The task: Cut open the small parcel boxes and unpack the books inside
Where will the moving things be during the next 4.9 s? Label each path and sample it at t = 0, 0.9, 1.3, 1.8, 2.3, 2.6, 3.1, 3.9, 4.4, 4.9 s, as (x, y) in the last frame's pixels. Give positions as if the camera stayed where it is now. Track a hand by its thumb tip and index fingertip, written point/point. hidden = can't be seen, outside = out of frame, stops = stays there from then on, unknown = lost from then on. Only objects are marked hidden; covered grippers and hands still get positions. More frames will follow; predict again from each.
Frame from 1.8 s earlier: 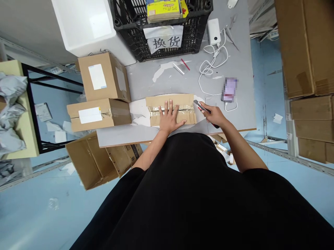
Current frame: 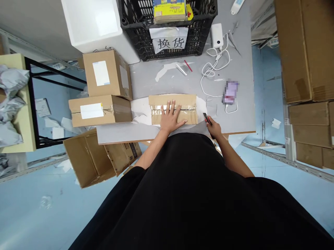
red and black utility knife: (208, 124) hidden hidden hidden (192, 131) stops
left hand: (186, 121)/(181, 106) (176, 119)/(172, 110) (177, 119)/(172, 111) (171, 120)/(166, 114) (165, 133)/(171, 129) (167, 137)/(172, 129) (168, 137)/(172, 130) (155, 107)/(152, 97) (151, 91)/(148, 98) (154, 94)/(152, 95)
right hand: (207, 123)/(208, 116) (184, 117)/(182, 111) (182, 122)/(183, 111) (185, 120)/(190, 110) (194, 127)/(189, 128) (194, 130)/(187, 128) (192, 134)/(187, 128) (190, 105)/(190, 91) (190, 84)/(195, 92) (192, 89)/(194, 93)

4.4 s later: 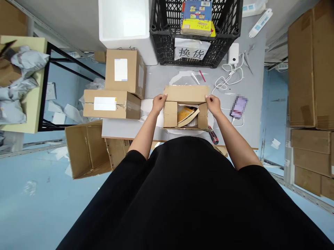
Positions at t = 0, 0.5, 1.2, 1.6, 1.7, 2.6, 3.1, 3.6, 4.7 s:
small taped cardboard box: (186, 111) (185, 113) (186, 116) (186, 116) (185, 116) (183, 117) (183, 117) (184, 120) (182, 114)
stack of yellow and black books: (187, 116) (187, 116) (187, 116) (187, 116) (187, 116) (184, 122) (182, 123) (182, 121) (182, 110)
white foam wrapping sheet: hidden hidden hidden hidden hidden (181, 115) (181, 120) (181, 116) (183, 103)
left hand: (167, 94)/(163, 101) (167, 97)/(165, 98) (181, 118)/(179, 116) (180, 120)/(178, 120) (174, 117)/(173, 117) (185, 128)/(183, 121) (184, 132)/(183, 119) (179, 121)/(179, 117) (169, 116)/(170, 110)
right hand: (205, 94)/(208, 102) (205, 98)/(206, 103) (193, 114)/(192, 109) (187, 109)/(187, 109) (188, 108)/(187, 110) (191, 127)/(187, 117) (186, 121)/(185, 119) (187, 120)/(185, 116) (191, 116)/(194, 109)

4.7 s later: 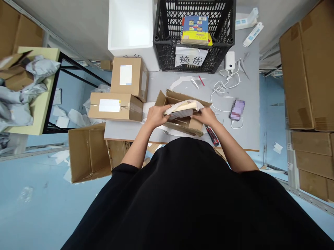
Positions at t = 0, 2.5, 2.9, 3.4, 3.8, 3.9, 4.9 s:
small taped cardboard box: (183, 115) (205, 114) (208, 105) (246, 156) (249, 198) (247, 203) hidden
stack of yellow and black books: (182, 110) (172, 125) stops
white foam wrapping sheet: (184, 105) (168, 114) stops
left hand: (170, 115)/(171, 110) (180, 113)/(181, 109) (181, 106)/(185, 101) (230, 132)/(235, 131) (244, 171)/(248, 171) (245, 177)/(247, 176) (205, 136)/(206, 132)
right hand: (192, 117)/(193, 110) (219, 123)/(218, 122) (230, 120)/(227, 116) (246, 185)/(245, 179) (238, 222)/(240, 216) (235, 225)/(237, 219) (229, 164)/(228, 160)

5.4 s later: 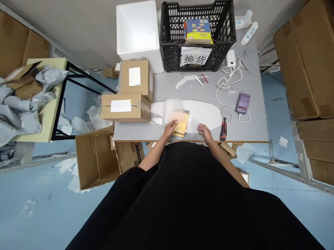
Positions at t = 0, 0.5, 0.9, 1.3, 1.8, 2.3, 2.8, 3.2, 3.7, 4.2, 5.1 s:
stack of yellow and black books: (181, 123) (180, 124) (180, 123) (181, 123) (181, 124) (192, 122) (197, 122) (197, 122) (196, 123) (196, 121) (188, 122)
white foam wrapping sheet: (174, 114) (171, 114) (165, 113) (167, 113) (167, 109) (175, 110) (176, 114) (175, 108) stops
left hand: (177, 122)/(178, 121) (173, 122)/(172, 120) (167, 125)/(164, 119) (173, 128)/(171, 126) (173, 128)/(170, 126) (186, 128)/(185, 125) (172, 124)/(170, 121) (191, 126)/(188, 122) (189, 125)/(188, 122) (190, 124)/(187, 119) unknown
right hand: (201, 127)/(199, 125) (187, 127)/(187, 125) (184, 127)/(187, 125) (183, 128)/(188, 125) (183, 125)/(185, 125) (197, 122)/(200, 121) (204, 123)/(206, 121) (202, 125)/(204, 123) (200, 125)/(203, 125) (200, 122)/(203, 123) (195, 124)/(196, 122)

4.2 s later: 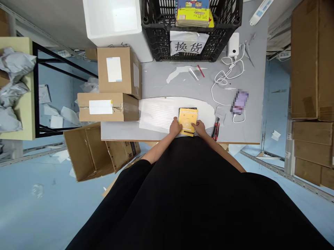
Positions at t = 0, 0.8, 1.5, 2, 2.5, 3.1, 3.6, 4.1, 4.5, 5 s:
stack of yellow and black books: (187, 122) (180, 122) (178, 122) (183, 126) (181, 125) (181, 124) (182, 121) (182, 125) (183, 125) (183, 118)
right hand: (192, 124)/(195, 124) (187, 125)/(187, 123) (183, 125)/(185, 126) (193, 121)/(191, 120) (190, 127)/(188, 123) (189, 127)/(188, 123) (190, 119)/(190, 122) (189, 126)/(190, 124) (191, 126)/(191, 125) (191, 123)/(191, 119)

